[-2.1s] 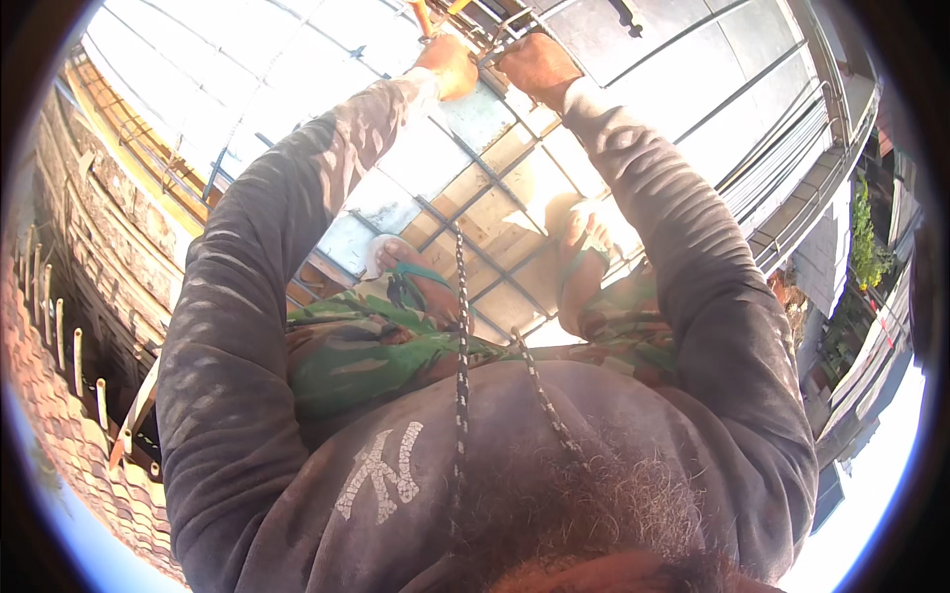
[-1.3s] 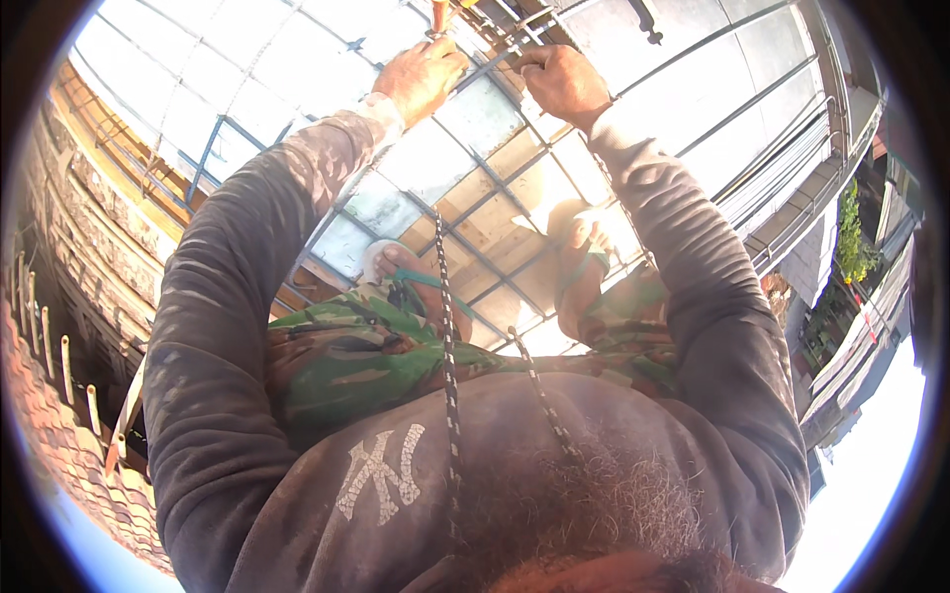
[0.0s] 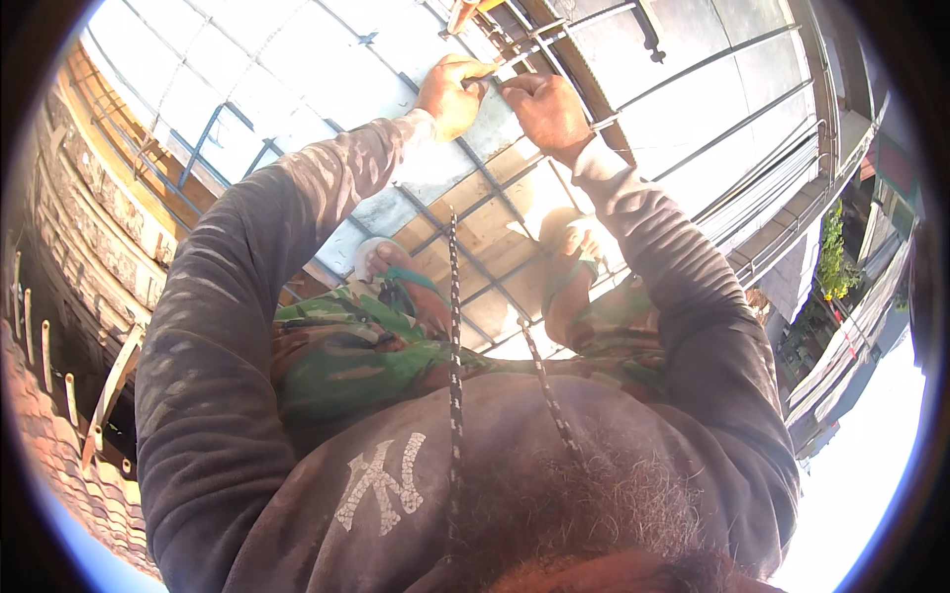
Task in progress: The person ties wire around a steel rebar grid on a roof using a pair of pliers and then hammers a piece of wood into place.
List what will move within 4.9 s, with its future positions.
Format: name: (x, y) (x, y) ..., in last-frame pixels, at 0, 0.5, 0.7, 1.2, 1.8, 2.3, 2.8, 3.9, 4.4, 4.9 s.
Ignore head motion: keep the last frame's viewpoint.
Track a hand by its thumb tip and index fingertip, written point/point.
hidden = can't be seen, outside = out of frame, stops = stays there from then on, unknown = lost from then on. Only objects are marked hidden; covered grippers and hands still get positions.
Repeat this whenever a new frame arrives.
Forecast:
orange-handled pliers: (471, 10) (471, 10) (471, 10) (471, 10) (440, 38) outside (397, 1) (545, 57) (538, 63) (553, 120)
left hand: (488, 82)/(493, 70) (502, 77)/(494, 73) (501, 78)/(495, 73) (480, 77)/(486, 66) (466, 25)/(463, 38) outside outside (622, 356)/(634, 358) (623, 352)/(635, 356) (633, 352)/(638, 357)
right hand: (511, 91)/(504, 86) (509, 51)/(512, 47) (518, 66)/(525, 60) (549, 30)/(553, 11) outside outside (493, 32)/(510, 23) (591, 63)/(581, 54) (591, 68)/(539, 63) (529, 128)/(548, 133)

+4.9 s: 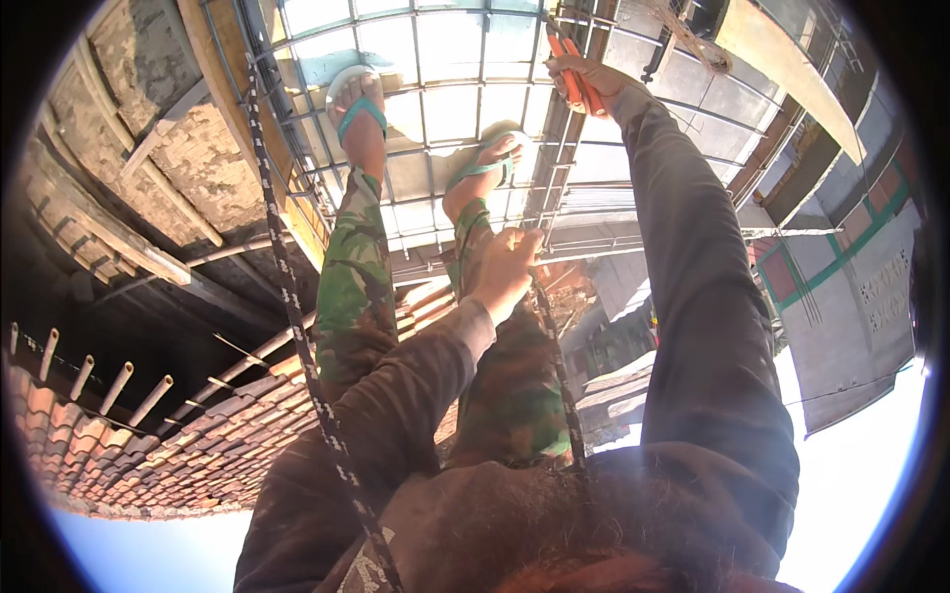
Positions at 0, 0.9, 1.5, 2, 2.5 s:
orange-handled pliers: (570, 71) (574, 44) (581, 55) (488, 107) (475, 55)
left hand: (536, 236)/(536, 243) (545, 233)/(547, 239) (549, 228)/(552, 236) (477, 176)/(463, 173) (469, 182)/(472, 179)
right hand: (548, 64)/(552, 73) (585, 64)/(606, 48) (566, 63)/(589, 86) (483, 124)/(486, 117) (424, 94)/(431, 83)

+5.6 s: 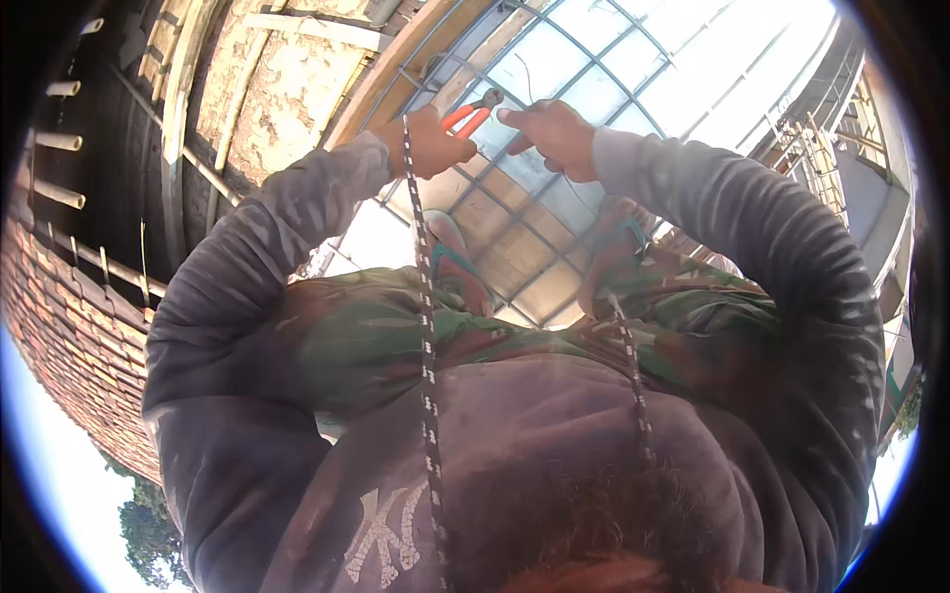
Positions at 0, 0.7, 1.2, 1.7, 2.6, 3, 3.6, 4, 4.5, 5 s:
orange-handled pliers: (471, 116) (472, 101) (478, 122) (469, 114) (451, 99) (451, 104) (456, 103) (472, 100) (504, 240) (494, 228)
thin tie wire: (528, 98) (481, 181) (458, 170) (569, 140) (528, 83) (517, 79) (507, 77) (502, 79) stops
left hand: (475, 154)/(441, 143) (420, 76)/(411, 95) (494, 125)/(437, 97) (478, 116)/(441, 113) (450, 136)/(418, 131) (450, 140)/(416, 135) (453, 135)/(421, 133) (443, 81)/(417, 66) (477, 203)/(449, 201) (462, 87)/(467, 77)
right hand: (507, 112)/(522, 127) (483, 101)/(478, 106) (470, 109)/(468, 112) (535, 83)/(531, 83) (546, 76)/(547, 78) (537, 70)/(547, 70) (526, 79)/(527, 73) stops

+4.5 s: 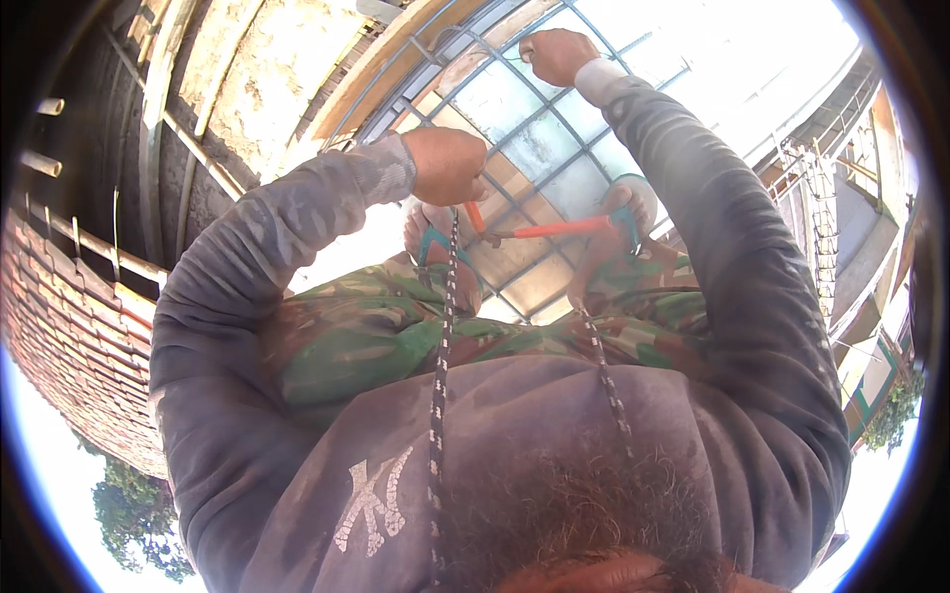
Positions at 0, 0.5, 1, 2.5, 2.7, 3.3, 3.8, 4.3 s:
thin tie wire: (512, 58) (513, 59) (512, 59) (501, 56) (504, 55) (511, 50) (541, 56) (553, 47)
left hand: (481, 186)/(449, 182) (470, 63)/(475, 53) (470, 66)/(472, 61) (496, 58)/(492, 60) (501, 61)/(501, 63) (511, 67)/(506, 64) (492, 79)/(495, 66) (447, 127)/(463, 115)
right hand: (538, 57)/(529, 54) (541, 62)/(532, 59) (535, 59)/(535, 60) (523, 72)/(520, 72) (515, 67)/(514, 69) (528, 56)/(539, 56) (530, 158)/(521, 158) (558, 186)/(548, 176)

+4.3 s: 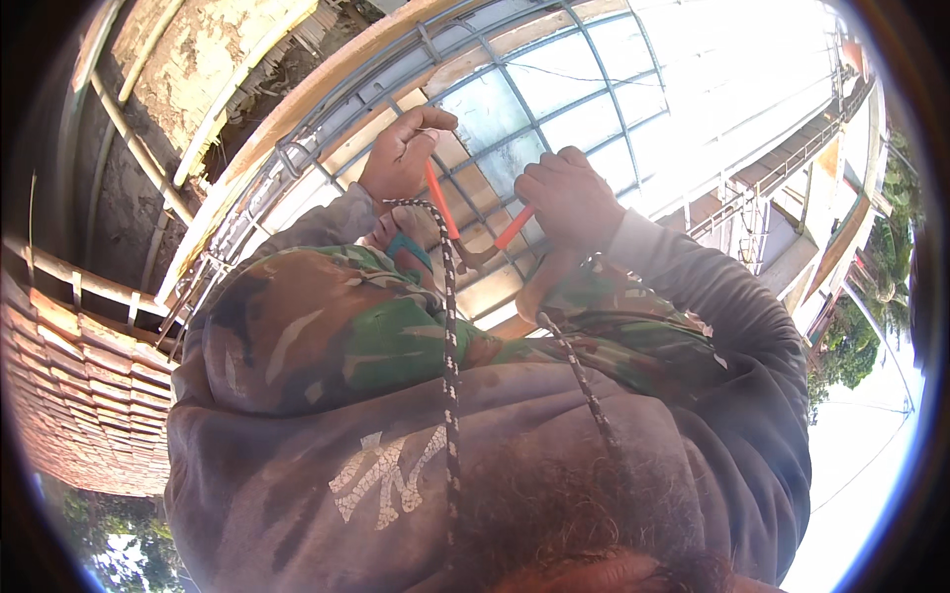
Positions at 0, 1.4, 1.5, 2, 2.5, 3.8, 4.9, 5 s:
orange-handled pliers: (473, 230) (566, 50) (564, 55) (568, 62) (578, 89) (586, 79) (521, 154) (504, 147)
thin tie wire: (567, 76) (595, 108) (592, 110) (591, 115) hidden hidden hidden hidden
left hand: (435, 135)/(450, 122) (543, 78)/(556, 81) (544, 82)/(556, 85) (547, 85)/(560, 90) (553, 68)/(575, 88) (549, 51)/(573, 63) (467, 121)/(481, 140) (446, 109)/(470, 122)
right hand: (537, 211)/(531, 201) (621, 56)/(584, 46) (617, 62)/(578, 51) (617, 66)/(587, 52) (598, 122)/(593, 114) (588, 111)/(622, 117) (536, 196)/(545, 171) (517, 192)/(529, 161)

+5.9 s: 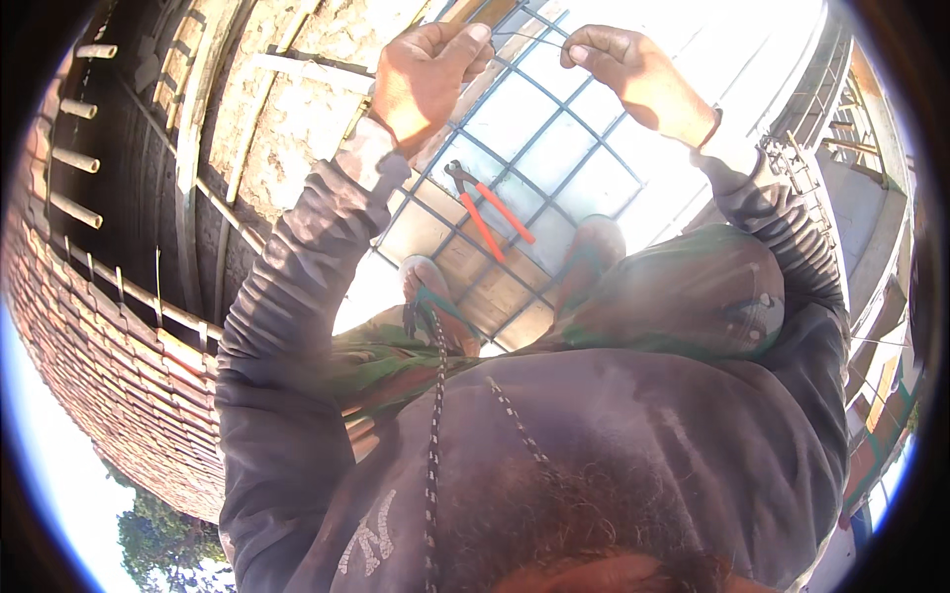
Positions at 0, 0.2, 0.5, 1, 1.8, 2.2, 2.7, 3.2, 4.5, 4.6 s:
orange-handled pliers: (487, 208) (487, 208) (487, 208) (476, 189) (495, 77) (499, 62) (482, 56) (466, 67) (530, 98) (528, 96)
thin tie wire: (528, 37) (537, 110) (560, 108) (578, 123) (607, 151) (597, 130) (519, 159) (555, 72) (526, 75) (527, 76)
left hand: (474, 42)/(477, 45) (506, 111)/(499, 110) (482, 168)/(455, 169) (464, 217)/(461, 222) (445, 79)/(426, 86) (466, 28)/(458, 27) (513, 77)/(480, 45) (483, 74)/(462, 70) (479, 86)/(480, 88) (479, 85)/(480, 86)
right hand: (574, 54)/(563, 61) (582, 117)/(576, 126) (567, 133)/(568, 143) (502, 228)/(506, 206) (536, 86)/(530, 97) (538, 63)/(537, 75) (507, 67)/(497, 72) (577, 75)/(574, 76) (540, 73)/(538, 75) (540, 74)/(538, 76)

